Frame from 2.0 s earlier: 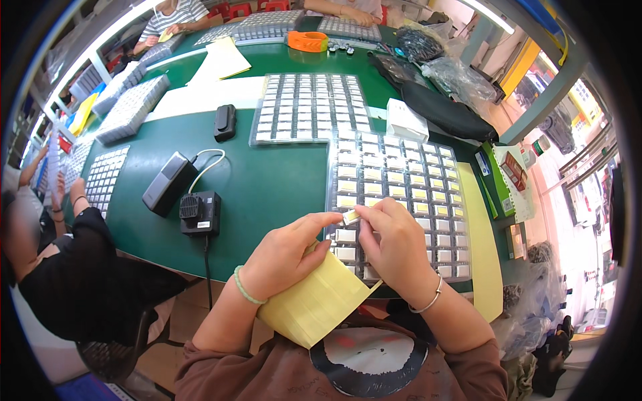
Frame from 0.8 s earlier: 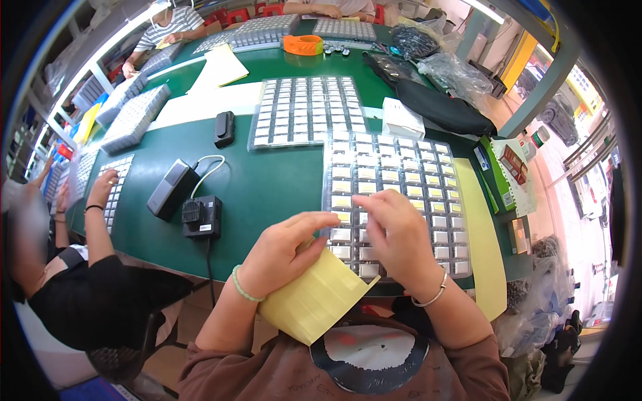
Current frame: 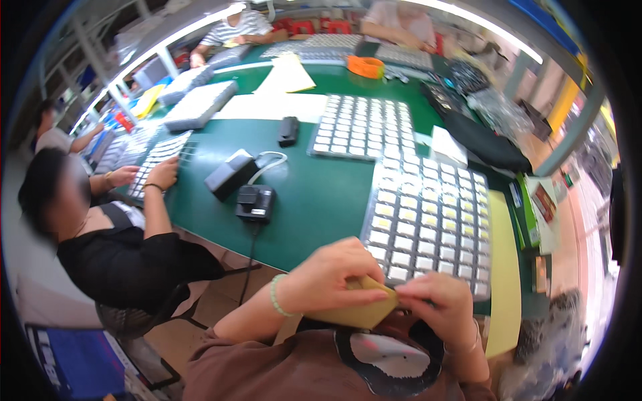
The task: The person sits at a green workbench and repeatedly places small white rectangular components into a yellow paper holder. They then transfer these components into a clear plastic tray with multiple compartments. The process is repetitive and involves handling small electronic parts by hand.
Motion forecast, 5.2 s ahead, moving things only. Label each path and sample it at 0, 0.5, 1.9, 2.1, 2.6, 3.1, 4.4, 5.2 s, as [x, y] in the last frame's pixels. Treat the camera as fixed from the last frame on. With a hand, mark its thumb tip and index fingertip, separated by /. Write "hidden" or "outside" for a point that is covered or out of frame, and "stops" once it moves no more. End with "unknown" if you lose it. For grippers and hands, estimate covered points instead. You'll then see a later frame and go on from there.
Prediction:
yellow sticker sheet: [356, 308] [360, 307] [348, 293] [354, 293] [356, 289] [358, 292] [410, 272] [422, 281]
small yellow sticker: hidden hidden [430, 235] [408, 228] [404, 228] [403, 229] hidden [407, 228]
left hand: [382, 297]/[380, 281] [394, 279]/[389, 278] [376, 254]/[378, 251] [387, 256]/[388, 249] [388, 256]/[386, 250] [393, 259]/[388, 250] [390, 270]/[405, 231] [399, 271]/[407, 253]
right hand: [402, 299]/[399, 287] [414, 287]/[413, 282] [435, 237]/[435, 236] [415, 228]/[414, 229] [412, 228]/[411, 230] [407, 229]/[410, 228] [442, 269]/[443, 253] [443, 288]/[452, 267]

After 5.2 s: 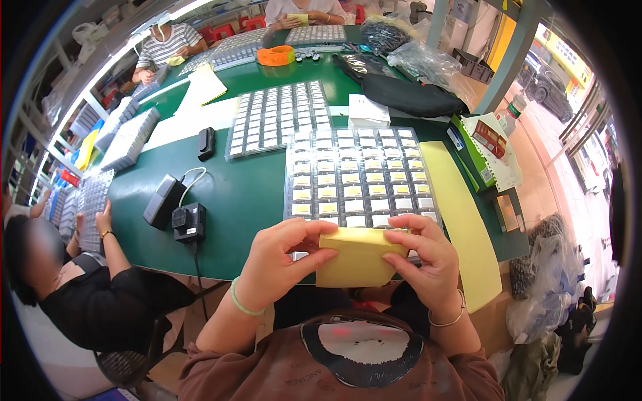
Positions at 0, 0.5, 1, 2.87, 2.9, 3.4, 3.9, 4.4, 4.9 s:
yellow sticker sheet: [357, 258] [355, 273] [349, 284] [357, 270] [357, 270] [357, 269] [359, 271] stops
left hand: [329, 254]/[331, 233] [332, 255]/[337, 234] [341, 251]/[346, 217] [344, 238]/[345, 216] [343, 239]/[344, 211] [343, 238]/[345, 190] [342, 239]/[347, 198] [342, 239]/[353, 223] [344, 254]/[344, 240]
right hand: [385, 259]/[386, 235] [386, 272]/[391, 263] [356, 248]/[354, 234] [364, 205]/[366, 205] [363, 205]/[366, 206] [362, 208]/[365, 209] [375, 200]/[378, 195] [397, 264]/[410, 244] [399, 262]/[410, 244]

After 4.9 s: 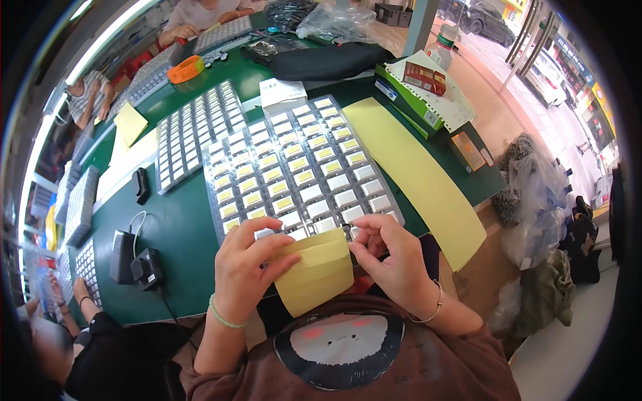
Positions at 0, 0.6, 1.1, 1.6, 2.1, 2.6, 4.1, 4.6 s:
yellow sticker sheet: [315, 271] [335, 276] [355, 281] [366, 287] [378, 295] [376, 293] [341, 293] [331, 287]
left hand: [292, 256]/[285, 242] [318, 280]/[316, 270] [329, 308]/[338, 300] [349, 321]/[355, 318] [356, 309]/[366, 296] [349, 295]/[354, 284] [327, 275]/[332, 277] [298, 269]/[300, 266]
right hand: [354, 246]/[359, 224] [367, 236]/[357, 213] [395, 273]/[378, 265] [406, 284]/[401, 276] [404, 281]/[401, 270] [405, 302]/[398, 294] [356, 277]/[343, 261] [350, 251]/[353, 236]

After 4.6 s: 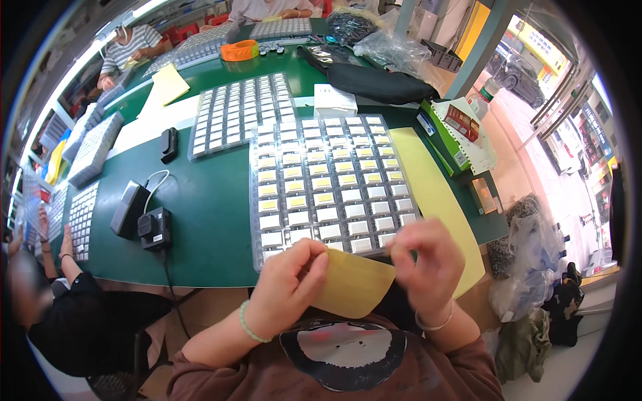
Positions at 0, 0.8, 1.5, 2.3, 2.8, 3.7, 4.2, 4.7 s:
yellow sticker sheet: [353, 285] [359, 270] [360, 271] [361, 269] [358, 253] [374, 252] [375, 257] [374, 259]
small yellow sticker: hidden hidden hidden hidden hidden [388, 192] [373, 194] [373, 193]
left hand: [326, 261]/[327, 259] [340, 238]/[337, 232] [341, 239]/[338, 230] [340, 235]/[339, 227] [341, 229]/[342, 223] [355, 226]/[362, 217] [356, 228]/[372, 210] [355, 230]/[374, 211]
right hand: [381, 253]/[389, 239] [359, 195]/[361, 194] [356, 198]/[360, 198] [370, 209]/[361, 195] [370, 234]/[368, 216] [396, 194]/[397, 191] [381, 193]/[382, 193] [381, 194]/[382, 196]

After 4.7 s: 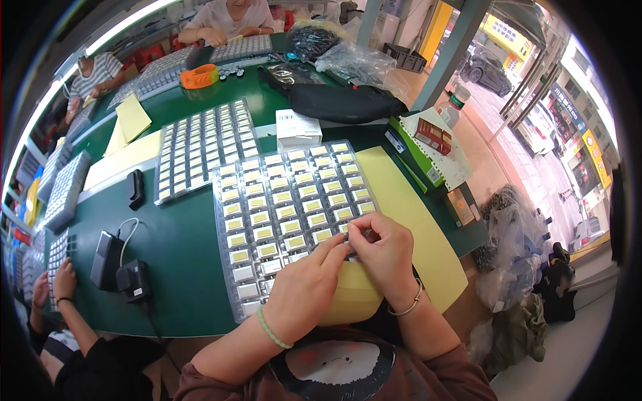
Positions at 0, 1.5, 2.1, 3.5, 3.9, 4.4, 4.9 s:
small yellow sticker: [344, 228] [357, 233] [356, 236] [347, 228] stops
right hand: [353, 228]/[354, 229] [369, 233]/[362, 229] [366, 237]/[368, 223] [356, 228]/[357, 228] [354, 228]/[356, 228] [353, 230]/[356, 229] [364, 238]/[357, 225]

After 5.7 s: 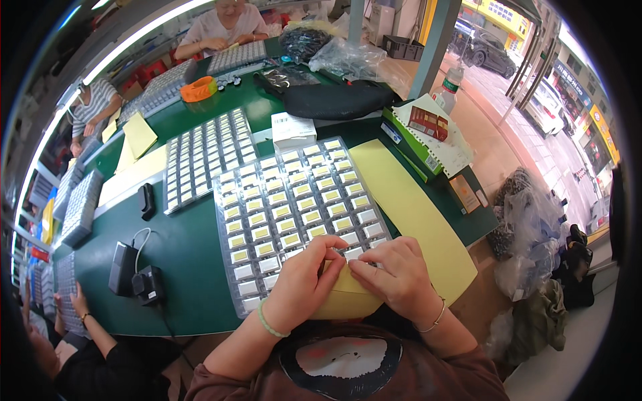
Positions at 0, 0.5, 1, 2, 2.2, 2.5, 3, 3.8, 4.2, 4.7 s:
yellow sticker sheet: [348, 294] [350, 291] [361, 290] [356, 303] [357, 304] [357, 304] [356, 304] [349, 298] stops
small yellow sticker: hidden hidden [368, 243] [367, 214] stops
left hand: [340, 263]/[342, 245] [341, 262]/[347, 253] [350, 259]/[353, 240] [347, 266]/[346, 229] [347, 267]/[345, 231] [347, 267]/[346, 231] [346, 268]/[345, 232] [331, 257]/[340, 229] [330, 259]/[341, 230] [332, 261]/[344, 233]
right hand: [360, 275]/[356, 265] [368, 280]/[360, 267] [374, 246]/[377, 241] [372, 211]/[376, 214] [371, 212]/[375, 215] [372, 212]/[376, 216] [371, 215]/[383, 205] [365, 279]/[361, 265] [378, 264]/[381, 261] [381, 227]/[382, 225]

